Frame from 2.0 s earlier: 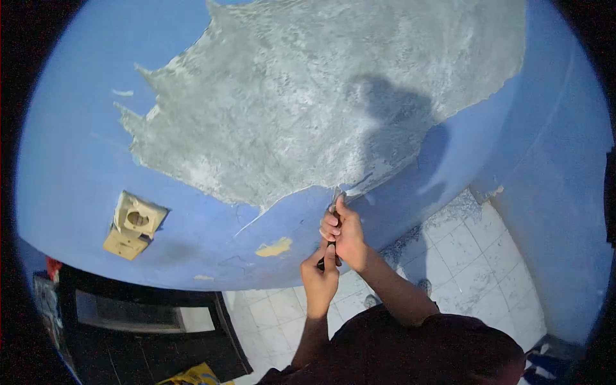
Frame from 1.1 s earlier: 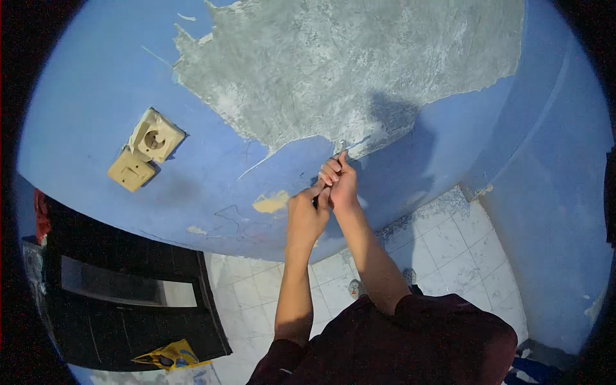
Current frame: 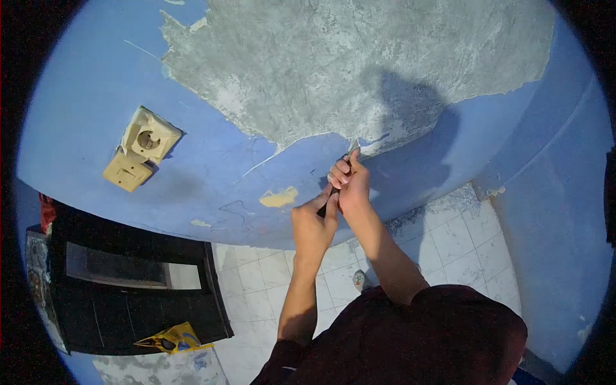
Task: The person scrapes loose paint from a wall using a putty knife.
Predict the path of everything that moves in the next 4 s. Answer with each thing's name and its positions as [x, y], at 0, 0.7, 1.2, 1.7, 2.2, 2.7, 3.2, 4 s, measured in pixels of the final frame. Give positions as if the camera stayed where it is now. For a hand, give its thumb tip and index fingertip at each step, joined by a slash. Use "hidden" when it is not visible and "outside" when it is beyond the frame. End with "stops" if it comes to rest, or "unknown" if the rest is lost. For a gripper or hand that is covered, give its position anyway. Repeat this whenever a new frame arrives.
metal putty knife with black handle: [339, 179] [341, 174] [340, 175] [337, 165] [351, 174] [361, 194] [347, 183] [335, 174]
left hand: [334, 195]/[330, 185] [339, 194]/[335, 181] [337, 199]/[333, 183] [339, 176]/[330, 183] [345, 188]/[339, 193] [364, 212]/[356, 207] [341, 208]/[336, 188] [324, 189]/[329, 194]
right hand: [357, 147]/[346, 159] [359, 143]/[349, 155] [358, 143]/[349, 153] [354, 176]/[344, 182] [363, 207]/[355, 218] [363, 163]/[351, 169] [358, 147]/[350, 162] [363, 144]/[349, 153]

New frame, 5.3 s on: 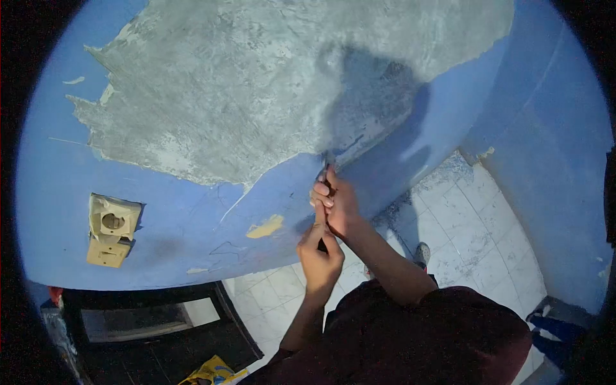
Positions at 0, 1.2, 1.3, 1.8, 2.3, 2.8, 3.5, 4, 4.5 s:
left hand: [325, 230]/[320, 203] [324, 226]/[320, 203] [316, 225]/[314, 201] [322, 228]/[323, 206] [324, 230]/[331, 217] [320, 222]/[318, 195] [325, 227]/[320, 207] [323, 228]/[329, 216] [323, 223]/[322, 212]

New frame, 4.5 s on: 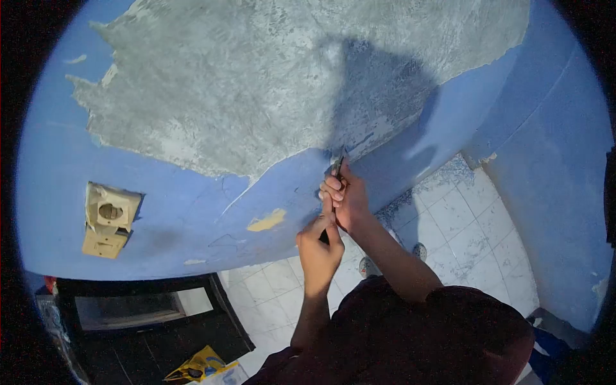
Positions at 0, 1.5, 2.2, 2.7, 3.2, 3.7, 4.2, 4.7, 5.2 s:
metal putty knife with black handle: [334, 193] [336, 201] [341, 202] [341, 203] [340, 206] [340, 198] [345, 195] [344, 198] [336, 198]
left hand: [328, 221]/[328, 209] [335, 225]/[326, 202] [342, 228]/[334, 205] [345, 227]/[334, 206] [343, 231]/[335, 210] [343, 221]/[332, 197] [350, 218]/[337, 197] [348, 218]/[336, 197] [338, 220]/[330, 196]

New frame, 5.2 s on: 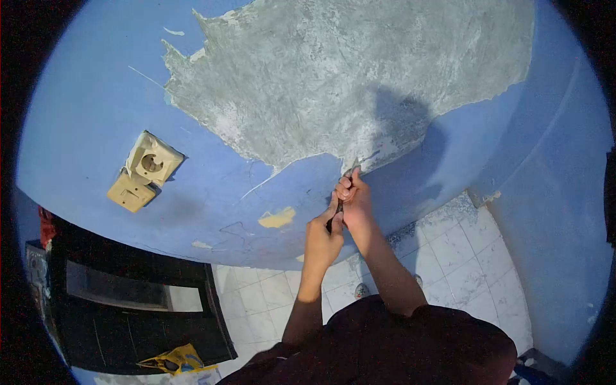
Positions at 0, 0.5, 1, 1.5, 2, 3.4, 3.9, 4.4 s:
left hand: [341, 215]/[337, 196] [350, 219]/[344, 198] [349, 222]/[340, 202] [348, 221]/[341, 203] [345, 215]/[338, 197] [340, 211]/[354, 218] [344, 208]/[351, 220] [341, 206]/[347, 219]

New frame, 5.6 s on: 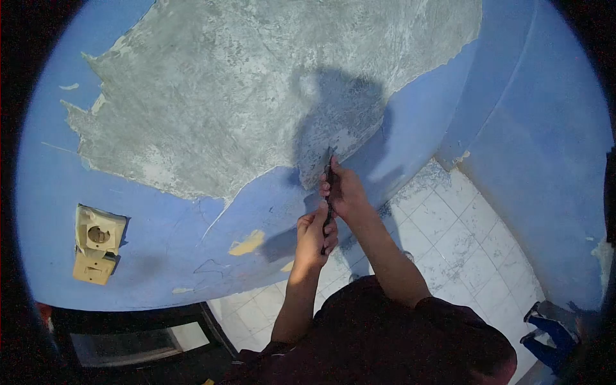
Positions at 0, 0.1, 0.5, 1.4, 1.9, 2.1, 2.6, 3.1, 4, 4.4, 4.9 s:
metal putty knife with black handle: [328, 199] [330, 200] [333, 199] [325, 203] [321, 197] [344, 178] [341, 195] [373, 329] [391, 292] [329, 261] [270, 229]
left hand: [322, 203]/[330, 218] [323, 201]/[331, 217] [331, 202]/[337, 219] [321, 218]/[316, 200] [317, 222]/[314, 201] [339, 203]/[336, 182] [339, 218]/[334, 203] [382, 323]/[380, 323] [399, 290]/[400, 296] [324, 266]/[348, 263] [298, 229]/[284, 229]
right hand: [334, 157]/[328, 167] [335, 157]/[328, 167] [338, 155]/[329, 168] [331, 186]/[318, 201] [454, 275]/[457, 281] [454, 273]/[458, 275] [436, 275]/[444, 266] [435, 284]/[431, 282] [431, 283]/[427, 274] [373, 262]/[363, 250] [259, 241]/[263, 220]

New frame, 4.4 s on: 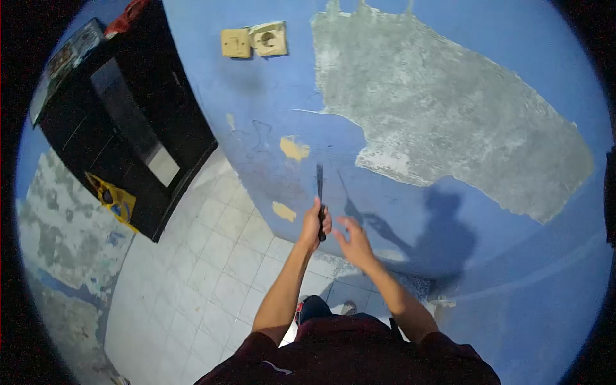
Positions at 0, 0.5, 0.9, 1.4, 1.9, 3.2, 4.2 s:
metal putty knife with black handle: [321, 200] [325, 143] [324, 135] [322, 163] [330, 191] [303, 206] [302, 177]
left hand: [315, 198]/[326, 215] [334, 161]/[327, 156] [331, 165]/[329, 161] [326, 185]/[325, 184] [330, 195]/[318, 201] [297, 208]/[304, 209] [295, 181]/[302, 169]
right hand: [337, 232]/[341, 221] [317, 135]/[329, 134] [322, 124]/[326, 133] [317, 151]/[318, 157] [346, 182]/[344, 190] [320, 187]/[314, 191] [321, 162]/[312, 165]

